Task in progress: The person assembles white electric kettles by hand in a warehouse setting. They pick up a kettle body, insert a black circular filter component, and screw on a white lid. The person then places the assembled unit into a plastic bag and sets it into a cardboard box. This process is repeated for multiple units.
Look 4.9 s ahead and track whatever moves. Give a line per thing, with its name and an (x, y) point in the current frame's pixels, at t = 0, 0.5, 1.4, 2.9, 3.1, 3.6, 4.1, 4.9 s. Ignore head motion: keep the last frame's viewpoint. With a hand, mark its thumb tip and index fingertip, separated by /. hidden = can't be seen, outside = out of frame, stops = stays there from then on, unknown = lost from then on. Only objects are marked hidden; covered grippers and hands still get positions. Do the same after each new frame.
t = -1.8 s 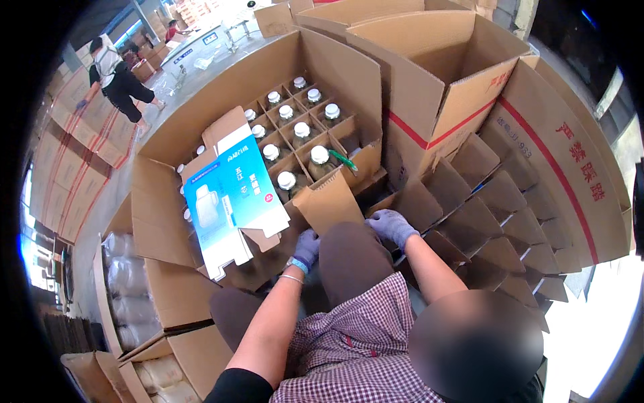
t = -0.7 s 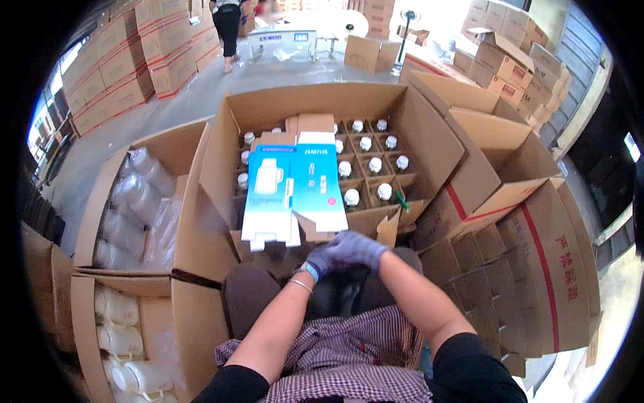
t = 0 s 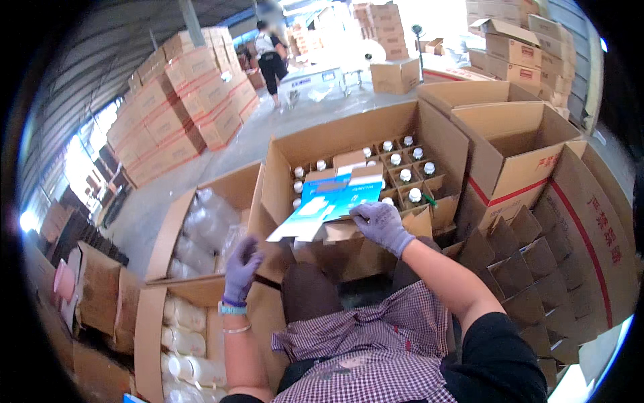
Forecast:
blue printed product box: (327, 205) (330, 304) (360, 284) (580, 367) (516, 370) (482, 351) hidden hidden
blue printed product box: (324, 183) (324, 183) (324, 183) (337, 200) (334, 196) (333, 202) (361, 254) (356, 296)
left hand: (261, 256)/(249, 236) (270, 266)/(217, 171) (331, 210)/(331, 187) (339, 243)/(336, 206) (327, 250)/(323, 212) (320, 249)/(325, 226) (295, 253)/(304, 237) (254, 305)/(262, 221)
right hand: (354, 219)/(353, 215) (512, 401)/(396, 355) (358, 292)/(359, 232) unknown

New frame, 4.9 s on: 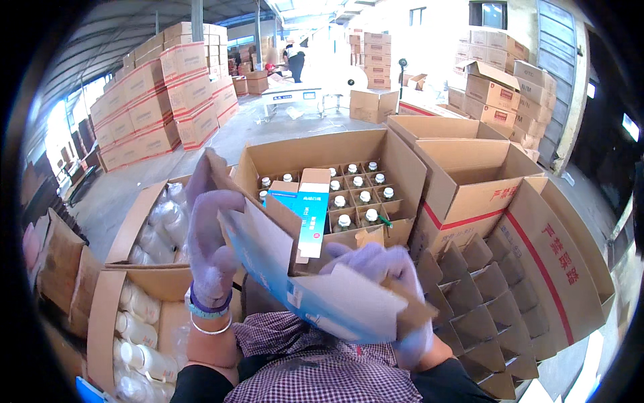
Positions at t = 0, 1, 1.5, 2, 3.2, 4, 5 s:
blue printed product box: (307, 282) (317, 276) (341, 327) (475, 255) hidden hidden hidden
blue printed product box: (302, 212) (302, 212) (302, 212) (298, 216) (353, 297) (330, 294) (311, 299)
left hand: (222, 258)/(236, 199) (269, 225)/(263, 202) (293, 321)/(310, 301) (270, 246)/(279, 220) (231, 199)/(212, 173) (324, 249)/(318, 244) (284, 245)/(296, 245)
right hand: (403, 364)/(361, 276) (315, 297)/(316, 245) (392, 184)/(361, 161) (555, 240)/(554, 222) (440, 384)/(405, 284) (386, 295)/(413, 231) (330, 350)/(319, 295)

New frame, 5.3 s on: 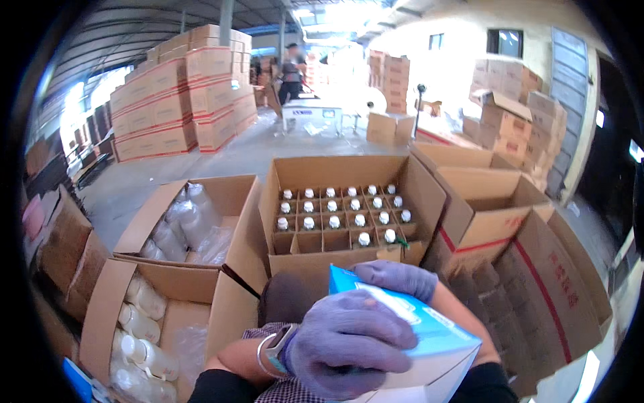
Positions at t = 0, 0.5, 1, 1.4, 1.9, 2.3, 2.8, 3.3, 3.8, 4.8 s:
blue printed product box: (408, 338) (563, 360) outside hidden hidden hidden hidden hidden hidden hidden
white thermos body with handle: (151, 358) (151, 358) (151, 358) (151, 358) (151, 358) (151, 358) (151, 358) (151, 358) (151, 358) (145, 345)
white cup-shaped thermos lid: (131, 347) (131, 347) (131, 347) (131, 347) (131, 347) (131, 347) (131, 347) (119, 297) (300, 273) (356, 244)
left hand: (387, 372)/(400, 358) (325, 232)/(333, 221) (248, 256)/(252, 254) (263, 338)/(267, 343) (253, 331)/(253, 336) (264, 305)/(266, 306) (176, 284)/(156, 273) (128, 308)/(102, 292) (274, 307)/(254, 265) (114, 319)/(95, 298)

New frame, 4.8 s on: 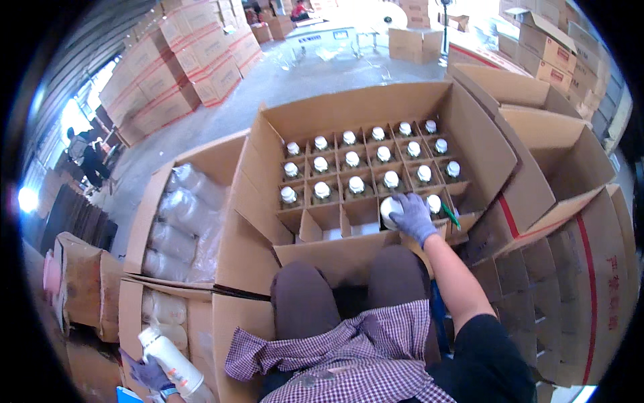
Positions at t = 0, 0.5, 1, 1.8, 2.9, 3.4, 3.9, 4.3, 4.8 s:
white thermos body with handle: (175, 364) (295, 287) (314, 315) (438, 213) (372, 308) (355, 322) (324, 311) (310, 344) (280, 322)
glass liner with white stopper: (289, 196) (289, 196) (289, 196) (289, 196) (304, 341) (316, 331) (331, 318) (346, 304) hidden
left hand: (140, 355)/(118, 347) (332, 342)/(350, 333) (271, 332)/(266, 280) (364, 194)/(338, 162) (315, 348)/(275, 269) (324, 364)/(317, 343) (321, 314)/(312, 272) (312, 325)/(301, 282) (247, 301)/(267, 283)
right hand: (388, 214)/(396, 195) (346, 270)/(349, 250) (373, 296)/(358, 293) (494, 236)/(492, 219) (463, 260)/(445, 228) (391, 279)/(383, 265) (390, 319)/(392, 270) (329, 366)/(343, 301) (331, 384)/(303, 371)

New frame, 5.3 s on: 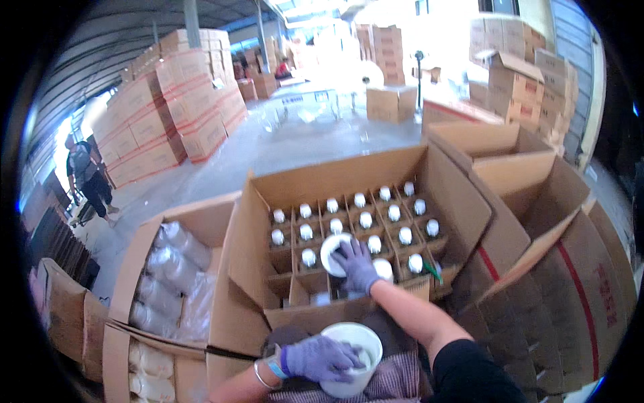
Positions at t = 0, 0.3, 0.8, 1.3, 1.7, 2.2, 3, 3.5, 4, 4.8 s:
white thermos body with handle: (350, 361) (339, 349) (339, 366) (339, 366) (339, 366) (338, 361) (339, 375) outside (358, 401) (350, 402)
white round base with black center: (339, 254) (327, 251) (299, 281) (327, 279) (329, 285) (335, 322) (333, 339) outside (366, 372) (356, 384)
left hand: (345, 376)/(351, 368) (326, 327)/(318, 308) (308, 307)/(303, 278) (340, 322)/(328, 276) (347, 326)/(340, 291) (328, 329)/(340, 320) (314, 334)/(315, 323) (353, 353)/(361, 342) (343, 398)/(343, 365) (336, 402)/(333, 372)
right hand: (344, 282)/(334, 254) (338, 251)/(337, 242) (318, 304)/(304, 264) (322, 286)/(319, 262) (335, 296)/(325, 276) (354, 322)/(343, 313) (366, 348)/(348, 342) outside (355, 396)/(324, 376) outside/(325, 373)

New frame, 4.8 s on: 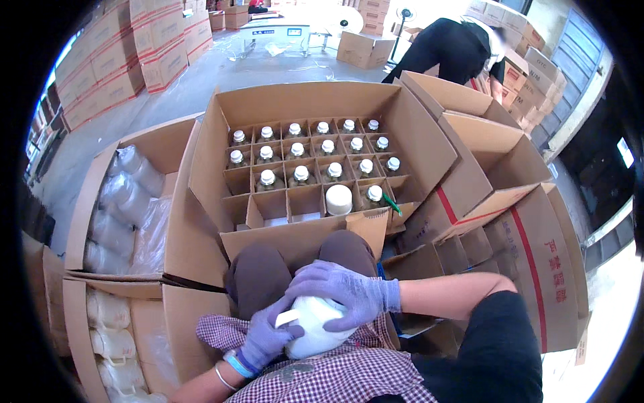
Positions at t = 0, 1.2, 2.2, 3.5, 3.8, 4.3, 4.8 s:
white thermos body with handle: (316, 330) (248, 212) (252, 234) (326, 330) (329, 326) (323, 328) (319, 293)
white cup-shaped thermos lid: (339, 199) (335, 254) (318, 279) hidden hidden hidden (304, 345)
white round base with black center: (322, 307) (185, 177) (210, 191) (357, 319) (357, 311) (348, 318) (329, 259)
green-handled pronged tool: (391, 204) (391, 204) (391, 204) (394, 332) (398, 297) (385, 301) (366, 200)
left hand: (300, 331)/(293, 298) (201, 257)/(220, 233) (219, 260)/(230, 248) (308, 322)/(323, 290) (312, 337)/(308, 298) (298, 326)/(315, 292) (303, 305)/(288, 278)
right hand: (327, 331)/(289, 295) (324, 230)/(296, 225) (342, 215)/(343, 217) (393, 323)/(386, 315) (381, 302)/(379, 297) (394, 309)/(377, 311) (365, 212)/(364, 204)

